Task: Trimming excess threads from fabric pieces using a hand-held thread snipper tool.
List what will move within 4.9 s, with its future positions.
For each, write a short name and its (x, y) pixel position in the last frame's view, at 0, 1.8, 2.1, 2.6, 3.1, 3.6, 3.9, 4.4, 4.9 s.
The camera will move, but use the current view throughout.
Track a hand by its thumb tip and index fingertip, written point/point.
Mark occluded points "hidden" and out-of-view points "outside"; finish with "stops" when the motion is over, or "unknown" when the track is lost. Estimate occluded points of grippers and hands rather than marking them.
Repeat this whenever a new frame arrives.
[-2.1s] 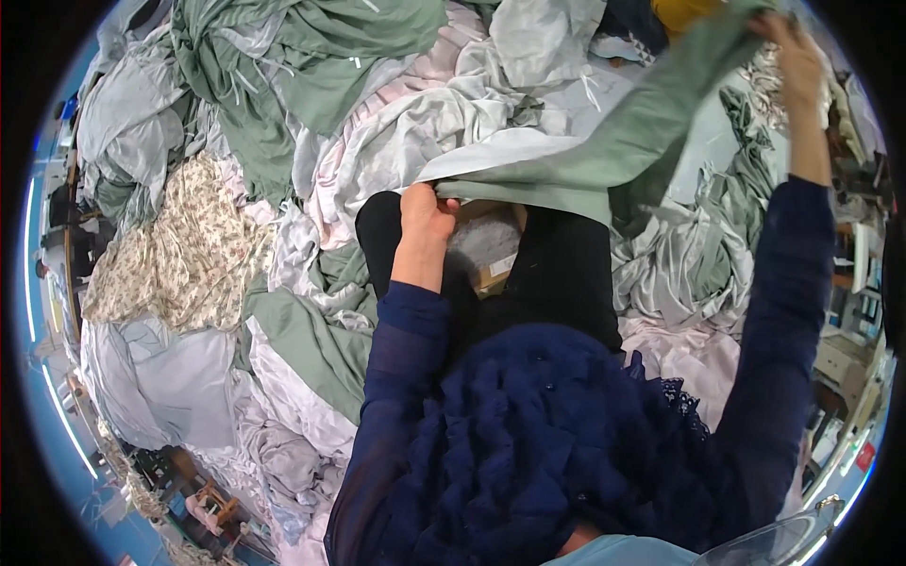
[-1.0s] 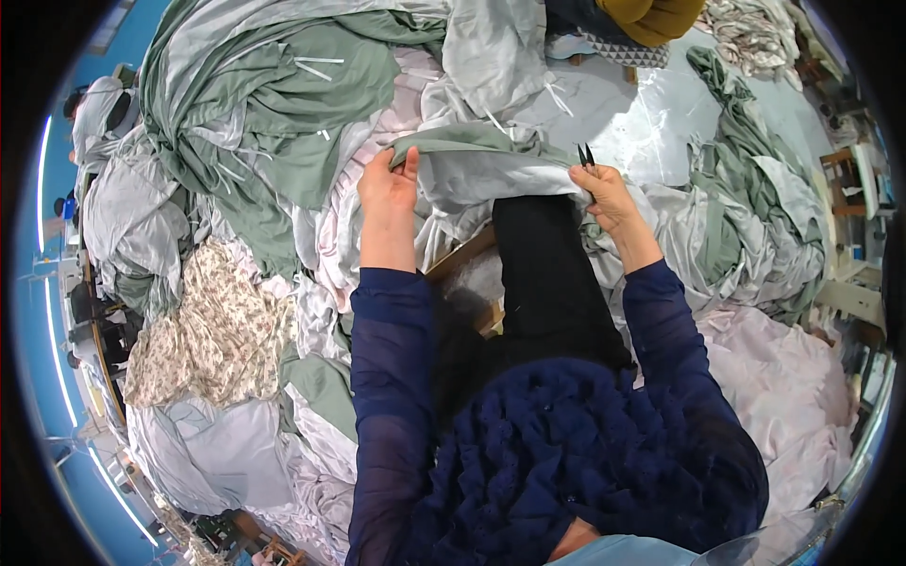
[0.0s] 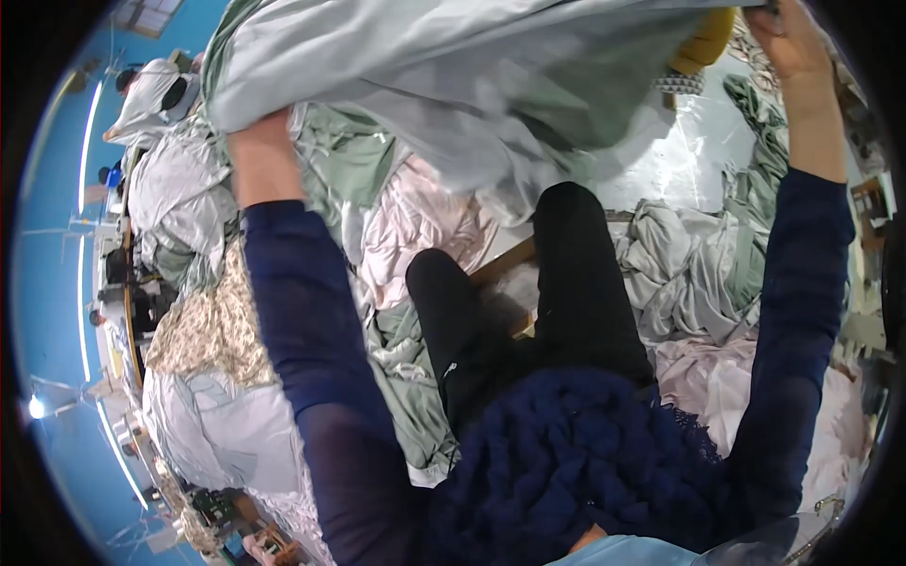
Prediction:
green and grey fabric cover: (481, 85) hidden hidden hidden hidden (373, 448) stops
green and grey fabric cover: (687, 269) (687, 269) (683, 259) (716, 249) (666, 230) (552, 160) (433, 147) (470, 282) (467, 286)
left hand: (229, 82)/(253, 54) (359, 315)/(356, 312) (333, 291)/(341, 291) (484, 233)/(479, 210) (609, 202)/(604, 176) unknown

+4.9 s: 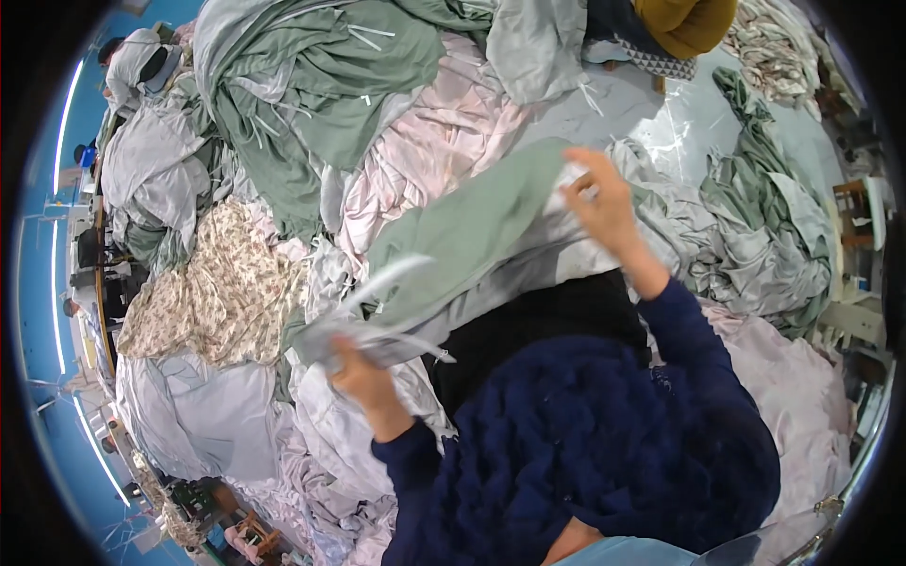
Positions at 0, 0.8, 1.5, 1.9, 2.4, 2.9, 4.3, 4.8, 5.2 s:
green and grey fabric cover: (467, 241) (472, 243) (441, 251) (462, 244) (482, 223) (483, 227) (519, 211) (508, 215) (517, 213)
black thread snipper: hidden (607, 228) (578, 175) (573, 176) (602, 200) (513, 251) (622, 228) (569, 215) (605, 221)
left hand: (343, 338)/(338, 331) (220, 377)/(222, 377) (237, 391)/(238, 391) (310, 323)/(290, 318) (488, 247)/(476, 238) (480, 255)/(481, 251) (471, 254)/(469, 253) stops
right hand: (566, 192)/(569, 154) (592, 238)/(590, 209) (565, 177)/(570, 177) (557, 181)/(566, 180) (579, 196)/(586, 194) (504, 255)/(498, 239) (608, 230)/(619, 201) (562, 219)/(562, 208) (591, 221)/(595, 217)

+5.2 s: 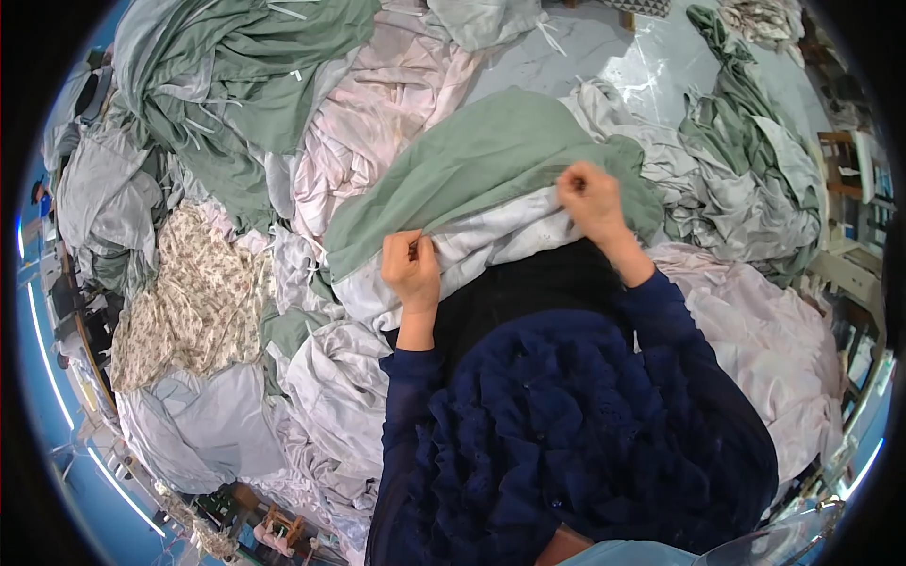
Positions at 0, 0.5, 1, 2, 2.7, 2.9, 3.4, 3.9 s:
green and grey fabric cover: (474, 184) (504, 180) (501, 178) (494, 182) (507, 184) (509, 183) (494, 174) (496, 176)
black thread snipper: (578, 184) (611, 186) (609, 202) (646, 191) (617, 245) (648, 232) (609, 153) (633, 157)
left hand: (421, 238)/(419, 235) (391, 230)/(388, 227) (308, 244)/(308, 245) (324, 244)/(324, 244) (319, 233)/(319, 233) (322, 237)/(322, 237) (324, 242)/(325, 241) (331, 238)/(331, 239)
right hand: (561, 184)/(566, 180) (598, 196)/(608, 170) (588, 211)/(588, 186) (619, 190)/(622, 196) (603, 261)/(605, 259) (627, 238)/(627, 244) (593, 162)/(597, 164) (618, 161)/(619, 165)

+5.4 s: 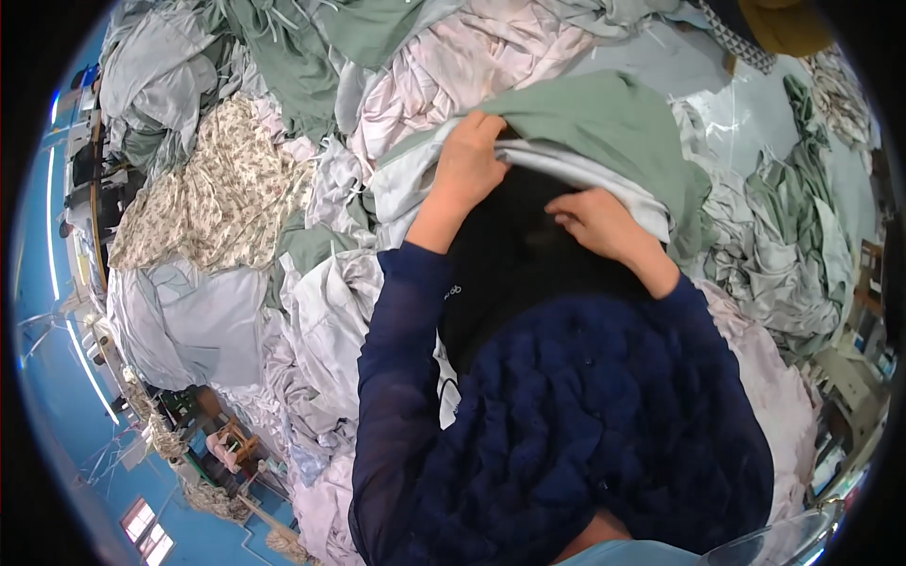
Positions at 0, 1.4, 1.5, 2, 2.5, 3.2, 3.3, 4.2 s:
green and grey fabric cover: (566, 134) (560, 151) (570, 150) (575, 154) (550, 159) (512, 161) (515, 157) (545, 164)
black thread snipper: hidden (790, 150) (787, 152) (771, 148) hidden hidden hidden (789, 144)
left hand: (496, 150)/(502, 127) (390, 206)/(387, 204) (384, 206)/(381, 204) (347, 204)/(345, 200) (326, 207)/(324, 198) (430, 175)/(438, 166) (437, 176)/(446, 168) (411, 232)/(406, 234)
right hand: (569, 220)/(551, 209) (768, 147)/(771, 151) (763, 147)/(766, 151) (746, 147)/(751, 154) (771, 153)/(770, 152) (543, 145)/(533, 104) (505, 160)/(491, 115) (767, 132)/(768, 126)

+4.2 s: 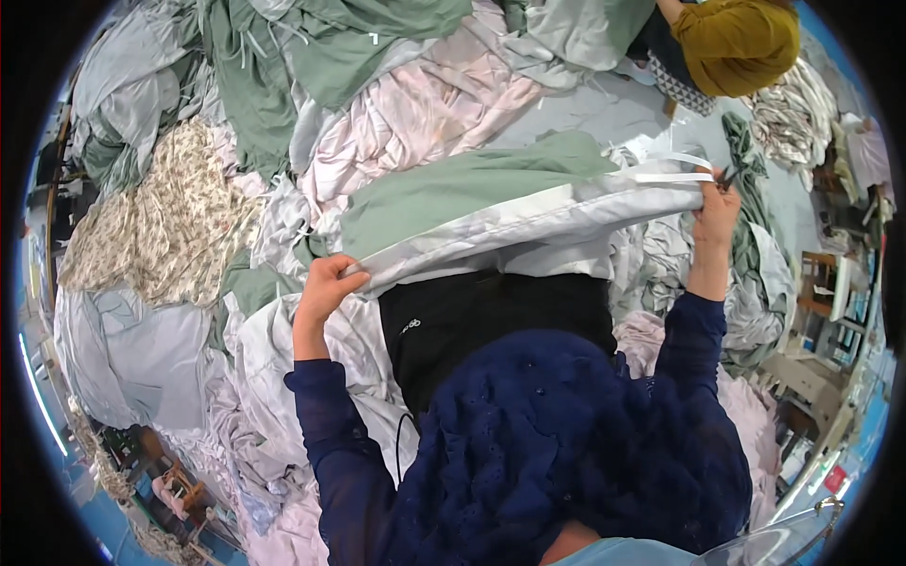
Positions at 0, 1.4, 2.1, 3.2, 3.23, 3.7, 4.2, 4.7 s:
green and grey fabric cover: (495, 212) (495, 196) (497, 196) (502, 195) (502, 196) (499, 198) stops
black thread snipper: (723, 180) (559, 234) (616, 206) (574, 243) (574, 243) (604, 224) (582, 254) (549, 259)
left hand: (365, 276)/(360, 279) (533, 222)/(526, 224) (542, 234)/(539, 215) (544, 242)/(543, 226) (544, 242)/(543, 227) (548, 240)/(548, 216) (525, 245)/(524, 245) (516, 254)/(513, 256)
right hand: (702, 171)/(703, 166) (549, 237)/(557, 232) (584, 206)/(587, 213) (554, 244)/(560, 242) (554, 244)/(560, 244) (577, 228)/(583, 241) (565, 252)/(566, 244) (554, 270)/(555, 241)

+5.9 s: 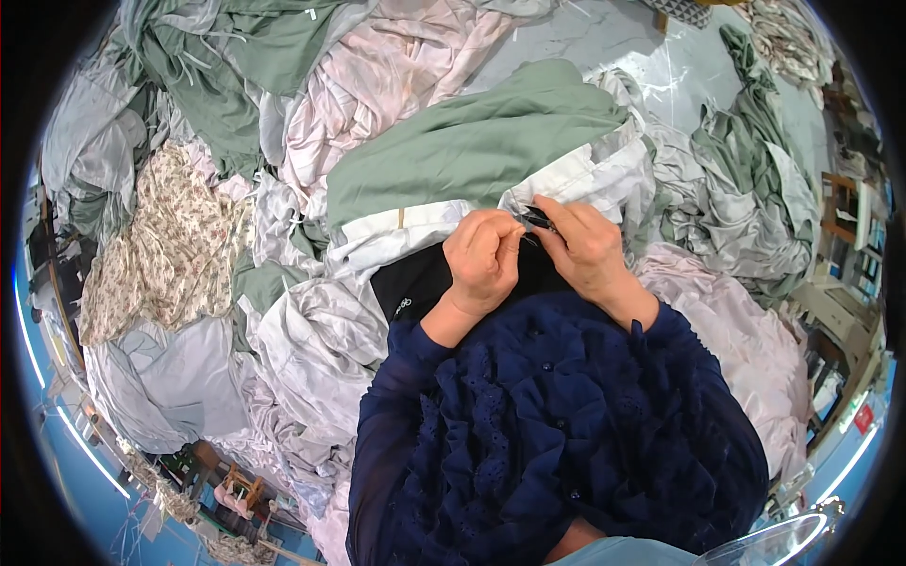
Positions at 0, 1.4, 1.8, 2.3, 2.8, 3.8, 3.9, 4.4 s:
black thread snipper: (538, 219) (586, 219) (562, 222) (553, 225) (576, 229) (610, 221) (602, 203) (600, 221)
left hand: (518, 224)/(512, 228) (518, 183)/(507, 141) (503, 230)/(495, 211) (519, 222)/(515, 227) (519, 219)/(515, 228) (524, 221)/(517, 232) (525, 220)/(517, 230) (526, 219)/(515, 221)
right hand: (546, 230)/(542, 199) (564, 224)/(576, 199) (538, 227)/(551, 212) (533, 233)/(545, 222) (553, 227)/(560, 230) (586, 210)/(592, 210) (576, 201)/(587, 197) (581, 219)/(586, 226)

